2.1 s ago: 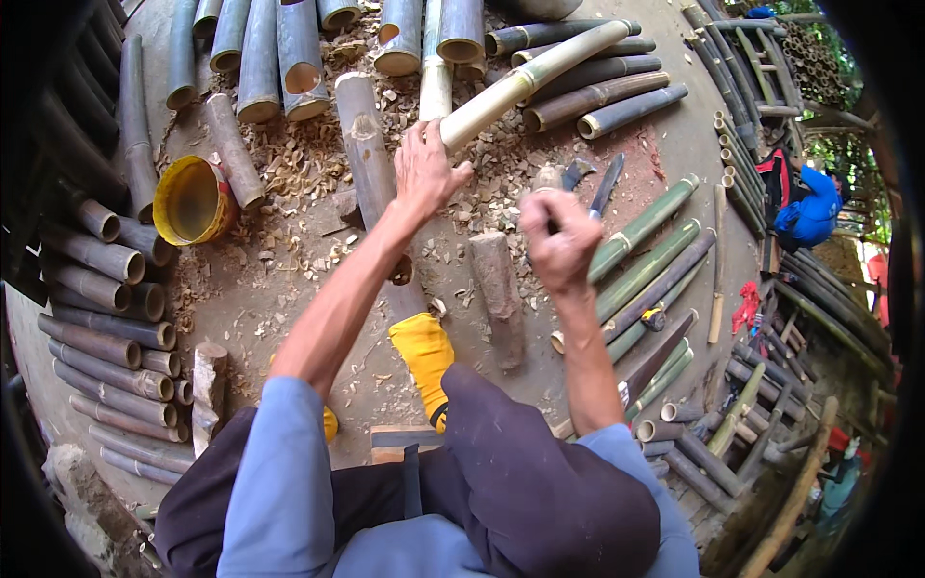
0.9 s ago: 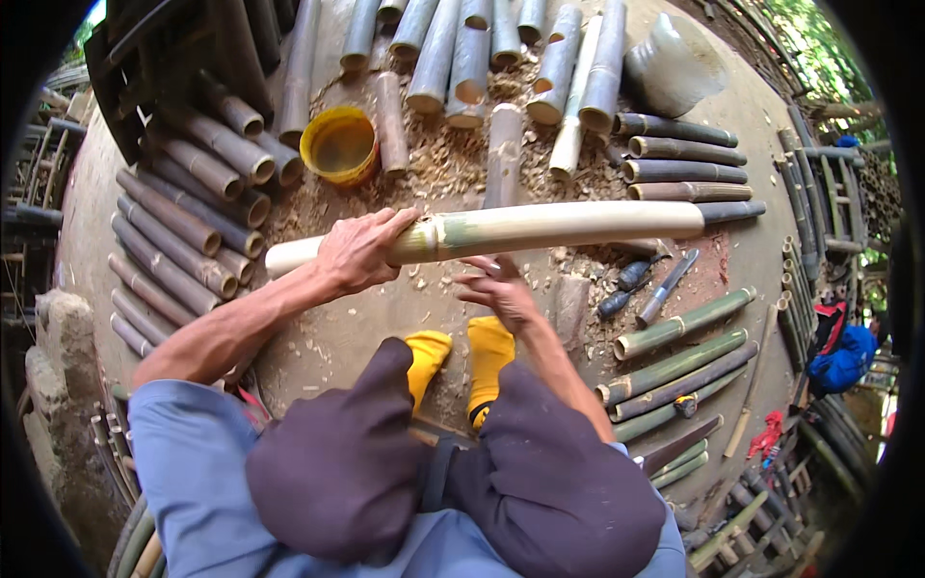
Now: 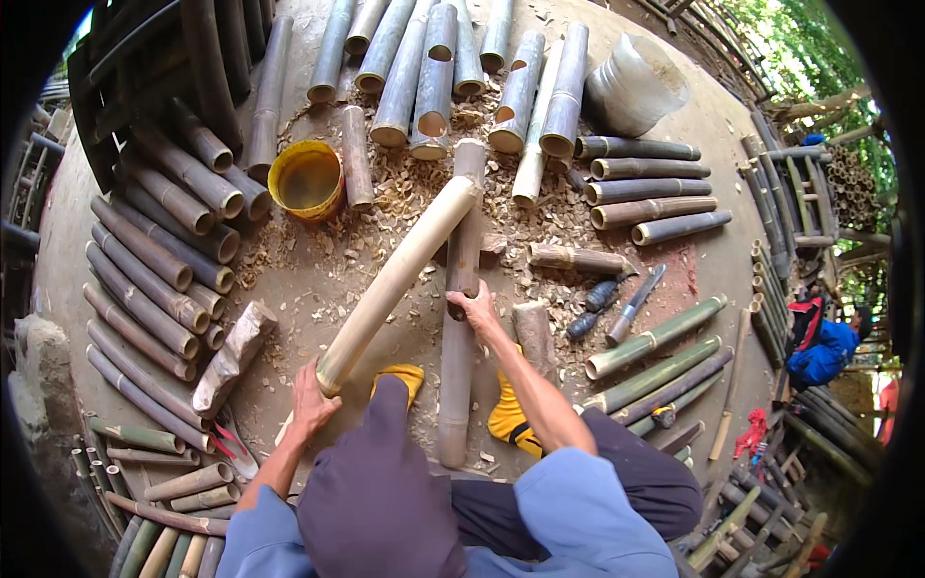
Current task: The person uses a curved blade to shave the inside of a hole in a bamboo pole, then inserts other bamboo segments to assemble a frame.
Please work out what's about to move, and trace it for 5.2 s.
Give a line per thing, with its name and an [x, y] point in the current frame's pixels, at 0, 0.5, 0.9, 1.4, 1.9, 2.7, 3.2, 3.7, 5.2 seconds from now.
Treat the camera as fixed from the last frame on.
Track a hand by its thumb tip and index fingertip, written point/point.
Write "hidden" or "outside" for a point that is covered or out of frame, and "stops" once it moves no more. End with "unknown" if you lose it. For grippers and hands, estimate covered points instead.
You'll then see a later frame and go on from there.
pale peeled bamboo pole: [379, 299] [351, 237] [371, 277] [377, 295] [368, 291] [368, 302] [357, 316] [350, 326] [372, 298]
brown bamboo pole with holes: [462, 289] [506, 186] [413, 296] [408, 311] [405, 309] [394, 320] [369, 347] [368, 352] [397, 319]
curved knife with wrapped handle: [603, 293] [603, 293] [603, 293] [603, 293] [603, 293] [603, 293] [608, 294] [557, 255] [483, 284]
left hand: [335, 398]/[318, 362] [314, 338]/[301, 303] [317, 356]/[306, 318] [317, 369]/[311, 328] [315, 372]/[300, 327] [364, 373]/[338, 307] [378, 371]/[344, 311] [396, 352]/[362, 296] [371, 368]/[341, 305]
right hand: [448, 296]/[468, 281] [503, 177]/[507, 170] [394, 299]/[411, 297] [381, 323]/[406, 320] [371, 325]/[399, 321] [608, 282]/[629, 279] [622, 258]/[629, 261] [572, 232]/[572, 236] [479, 286]/[478, 269]

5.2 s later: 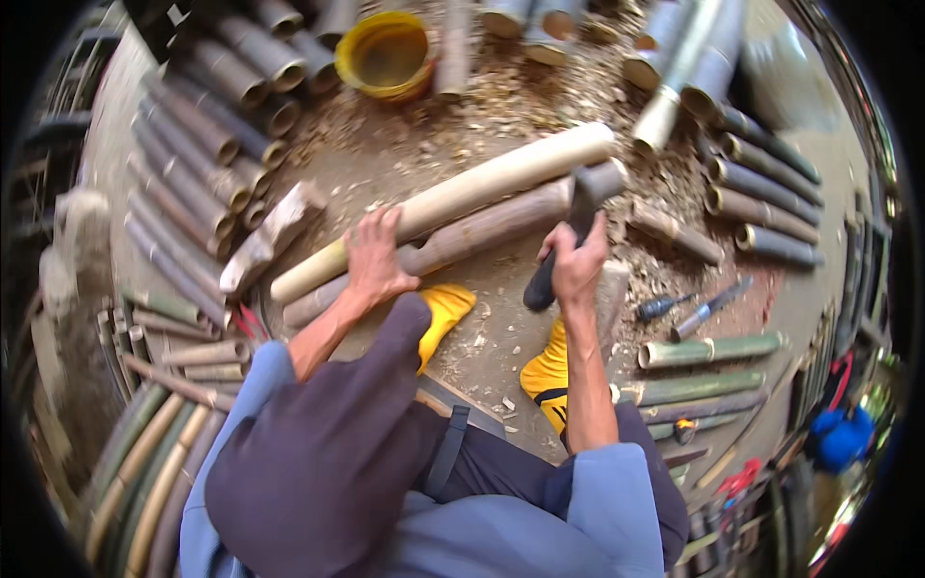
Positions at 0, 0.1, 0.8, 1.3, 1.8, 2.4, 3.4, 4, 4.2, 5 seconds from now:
pale peeled bamboo pole: [434, 205] [403, 219] [372, 232] [374, 230] [375, 224] stops
brown bamboo pole with holes: [455, 241] [444, 248] [425, 261] stops
curved knife with wrapped handle: [568, 238] [496, 274] [435, 271] [431, 272] [459, 266] [452, 265] [454, 266] [426, 276] stops
right hand: [562, 233]/[566, 213] [496, 268]/[494, 231] [435, 289]/[434, 261] [433, 289]/[432, 265] [466, 278]/[463, 250] [462, 276]/[459, 251] [459, 277]/[462, 265] [432, 289]/[438, 281] stops

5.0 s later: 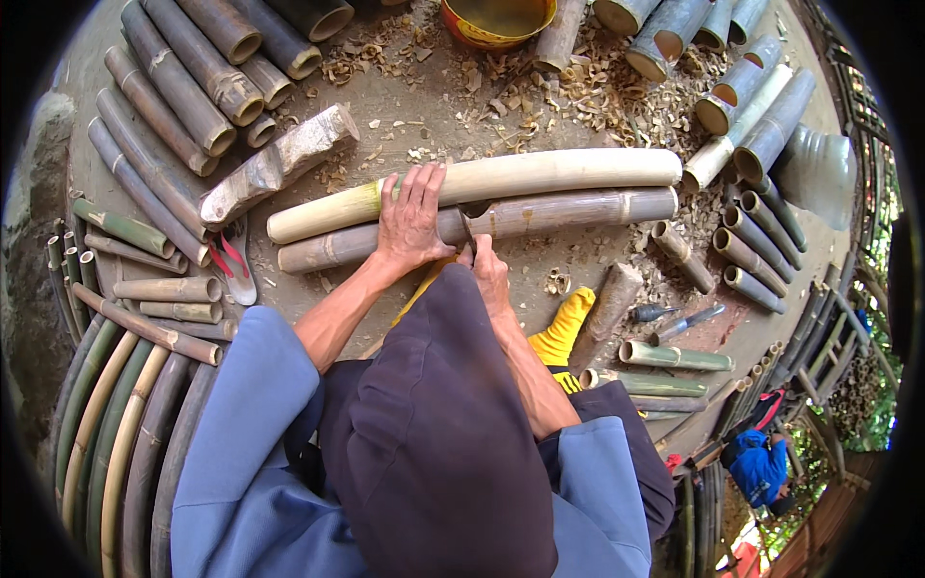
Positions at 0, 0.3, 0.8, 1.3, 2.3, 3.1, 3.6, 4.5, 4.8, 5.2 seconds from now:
pale peeled bamboo pole: [471, 181] [467, 176] [522, 176] [528, 180] [528, 180] [528, 180] [528, 180] [528, 180] [499, 167] [603, 140]
brown bamboo pole with holes: [477, 221] [472, 216] [507, 210] [495, 209] [724, 185] [762, 317] [759, 328] [727, 301] [713, 362] [716, 341]
curved knife with wrapped handle: [470, 240] [463, 235] [686, 292] [677, 303] [677, 295] stops
left hand: [453, 246]/[443, 167] [451, 242]/[438, 163] [431, 238]/[426, 163] [430, 245]/[446, 203] [776, 344]/[799, 229] [732, 221]/[721, 248] [771, 235]/[754, 240] [668, 236]/[696, 147] [445, 207]/[445, 155] [582, 185]/[574, 142]
right hand: [465, 249]/[472, 244] [458, 251]/[470, 246] [671, 290]/[701, 295] [651, 272]/[673, 270] [600, 279]/[646, 265] [759, 532]/[786, 501] [762, 525]/[790, 501] [634, 343]/[652, 340] [677, 359]/[668, 356] [681, 331]/[700, 337]

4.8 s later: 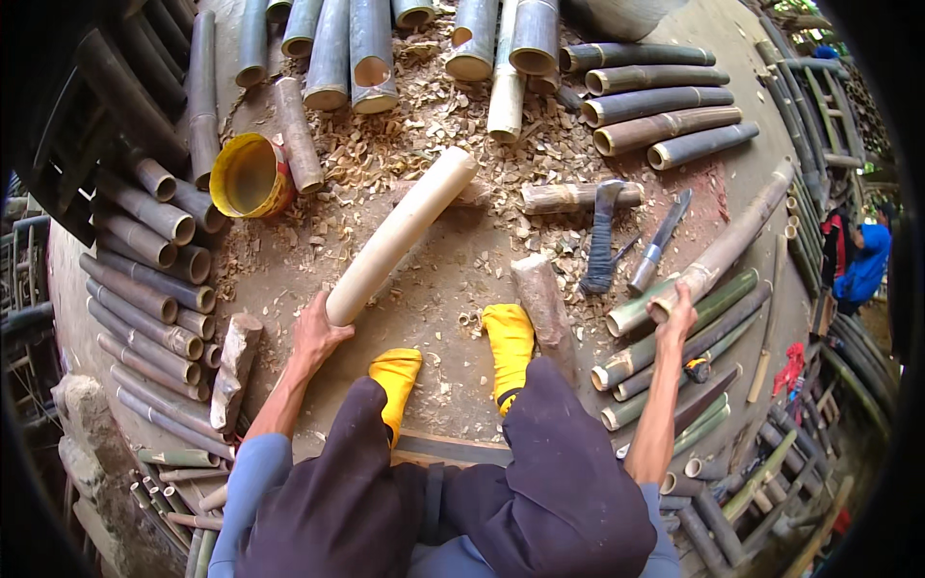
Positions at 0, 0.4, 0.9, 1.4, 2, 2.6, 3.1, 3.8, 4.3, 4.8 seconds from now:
pale peeled bamboo pole: [369, 272] [353, 206] [450, 176] [484, 178] [465, 191] [448, 217] [453, 257] [459, 250] [449, 236] [446, 208]
brown bamboo pole with holes: [727, 249] [707, 229] [703, 219] stops
small wooden support block: [451, 194] [451, 194] [451, 194] [422, 201] [438, 231] [447, 217] stops
left hand: [352, 330]/[330, 293] [367, 251]/[358, 221] [452, 149]/[447, 144] [426, 254]/[398, 236] [418, 237]/[409, 219] [415, 235]/[412, 216] [416, 237]/[413, 217] [305, 169]/[306, 142] [426, 132]/[406, 143] [435, 110]/[434, 121]
right hand: [678, 284]/[672, 288] [651, 257]/[676, 245] [437, 313]/[456, 273] [468, 310]/[487, 276] [462, 317]/[481, 283] [450, 317]/[478, 284] [453, 368]/[479, 325] [505, 423]/[502, 403] [635, 258]/[651, 245] [633, 247]/[650, 232]

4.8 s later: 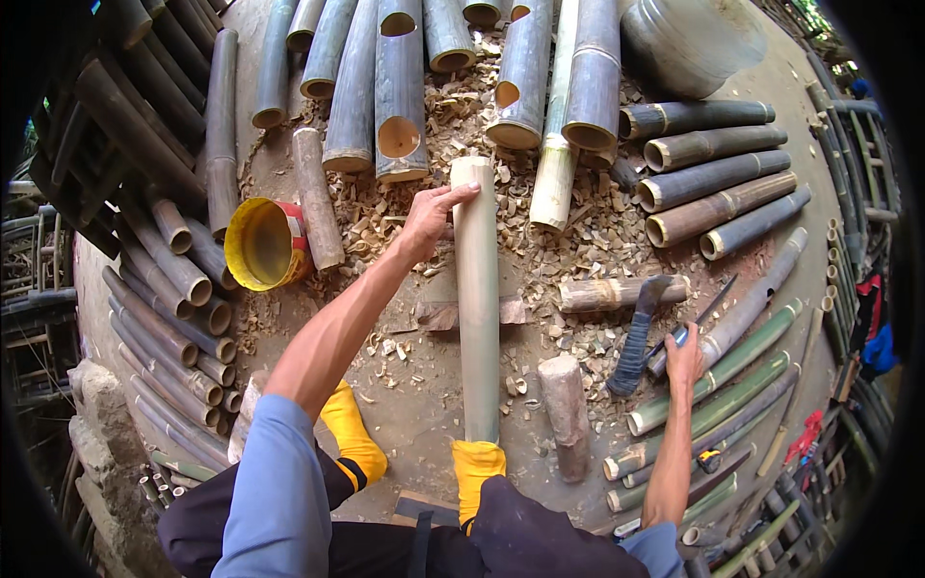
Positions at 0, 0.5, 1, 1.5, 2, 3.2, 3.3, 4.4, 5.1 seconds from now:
pale peeled bamboo pole: [478, 318] [482, 371] stops
long machete: [694, 325] [721, 333] [655, 304] [722, 312] [600, 384] [225, 331] [227, 322] [403, 379] [404, 373]
wooden log mallet: [565, 415] [565, 415] [565, 415] [565, 415] [565, 415] [573, 405] [571, 403] [543, 401] [532, 388]
short brown bamboo segment: [622, 293] [622, 293] [601, 296] [555, 302] [419, 387] [320, 370] stops
left hand: [477, 186]/[476, 192] [523, 248]/[515, 213] [567, 321]/[572, 285] [553, 287]/[534, 237] [361, 311]/[380, 305] [219, 366]/[200, 346] [210, 360]/[195, 336] [368, 368]/[356, 356] [373, 362]/[351, 353]
right hand: [671, 339]/[691, 322] [702, 354]/[728, 350] [610, 365]/[639, 365] [664, 322]/[698, 338] [540, 440]/[558, 414] [587, 448]/[617, 416] [580, 452]/[613, 418] [525, 444]/[576, 383] [522, 436]/[563, 374]

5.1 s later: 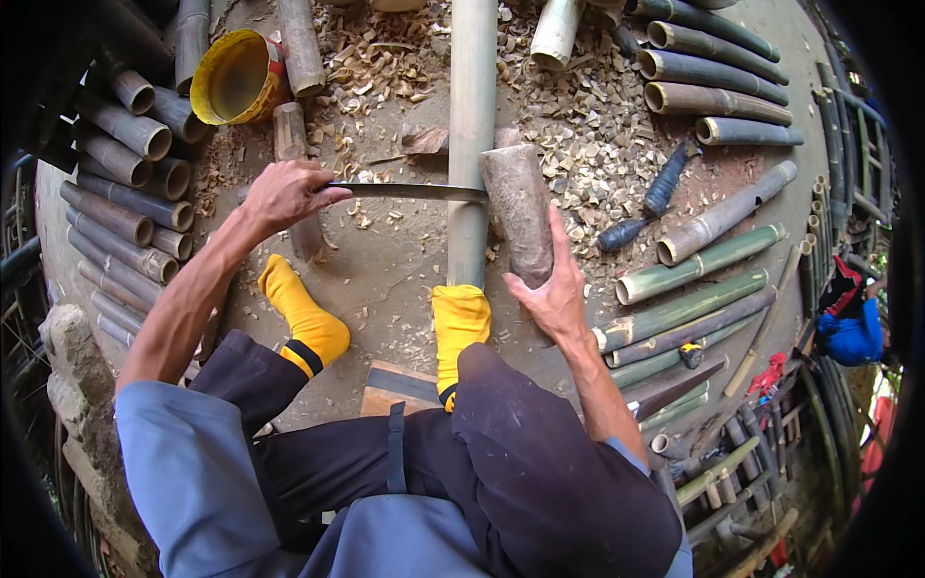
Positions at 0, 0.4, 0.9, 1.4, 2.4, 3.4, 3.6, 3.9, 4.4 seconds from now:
long machete: [383, 189] [376, 185] [361, 199] [375, 196] [375, 196] [374, 193] [374, 196] [373, 217] [378, 263]
wooden log mallet: [522, 224] [479, 186] [483, 213] [555, 292] [553, 300] [553, 300] [548, 289] [548, 296] [529, 284]
short brown bamboo segment: [295, 166] [295, 166] [295, 166] [295, 143] [624, 159] [603, 161] stops
left hand: [344, 195]/[318, 191] [344, 196]/[319, 190] [346, 204]/[325, 192] [292, 173]/[285, 145] [481, 18]/[474, 35] [307, 211]/[308, 186] [311, 220]/[310, 201] [315, 240]/[311, 230] [312, 264]/[310, 251]
right hand: [512, 278]/[559, 205] [515, 248]/[521, 153] [511, 284]/[522, 194] [544, 331]/[583, 285] [597, 204]/[631, 195] [458, 265]/[489, 248] [530, 307]/[573, 279] [533, 325]/[565, 286] [514, 320]/[555, 276]

